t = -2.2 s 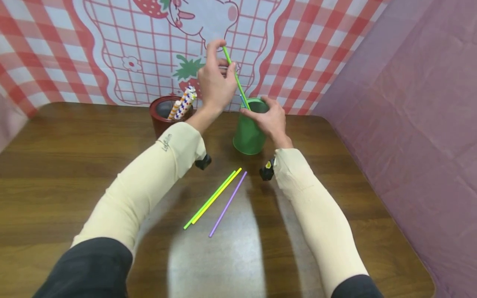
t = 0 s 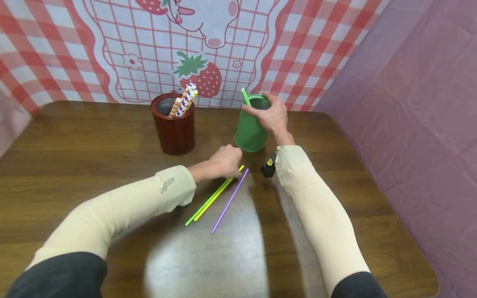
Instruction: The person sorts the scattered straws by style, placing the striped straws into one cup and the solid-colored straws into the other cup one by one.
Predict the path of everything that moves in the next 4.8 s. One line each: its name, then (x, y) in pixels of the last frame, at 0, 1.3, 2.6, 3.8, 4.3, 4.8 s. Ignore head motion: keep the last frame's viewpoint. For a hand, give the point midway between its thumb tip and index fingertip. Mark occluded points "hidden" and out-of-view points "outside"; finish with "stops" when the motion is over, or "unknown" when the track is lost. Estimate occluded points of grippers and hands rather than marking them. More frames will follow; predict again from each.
yellow straw: (219, 193) (227, 135) (232, 70) (247, 99) stops
left hand: (241, 171) (245, 102) (225, 44) (247, 91) (244, 102) (246, 162)

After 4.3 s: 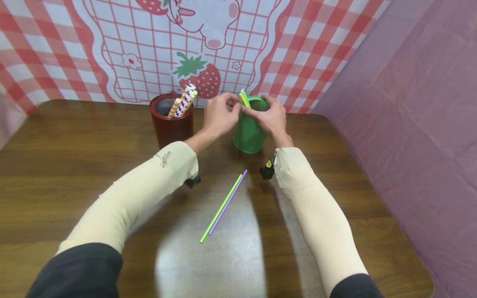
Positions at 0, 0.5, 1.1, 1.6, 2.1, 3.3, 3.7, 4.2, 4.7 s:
purple straw: (228, 203) (228, 203) (227, 201) (220, 194) (224, 169) (235, 58) (236, 66) (239, 82) (242, 93)
left hand: (243, 104) (245, 163) (245, 179) (245, 176) (247, 146) (233, 24) (234, 35) (241, 64) (245, 84)

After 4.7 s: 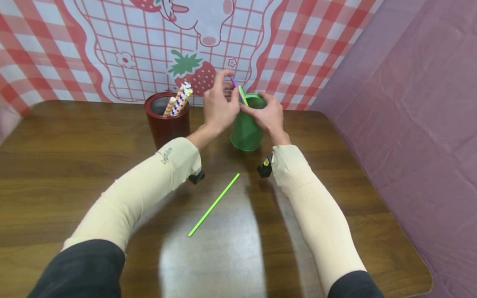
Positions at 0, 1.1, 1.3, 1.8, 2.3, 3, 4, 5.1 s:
green straw: (214, 204) (214, 204) (214, 204) (214, 205) (218, 182) (224, 93) (229, 74) (243, 97)
left hand: (241, 82) (242, 155) (241, 173) (235, 180) (243, 151) (217, 57) (219, 47) (243, 95)

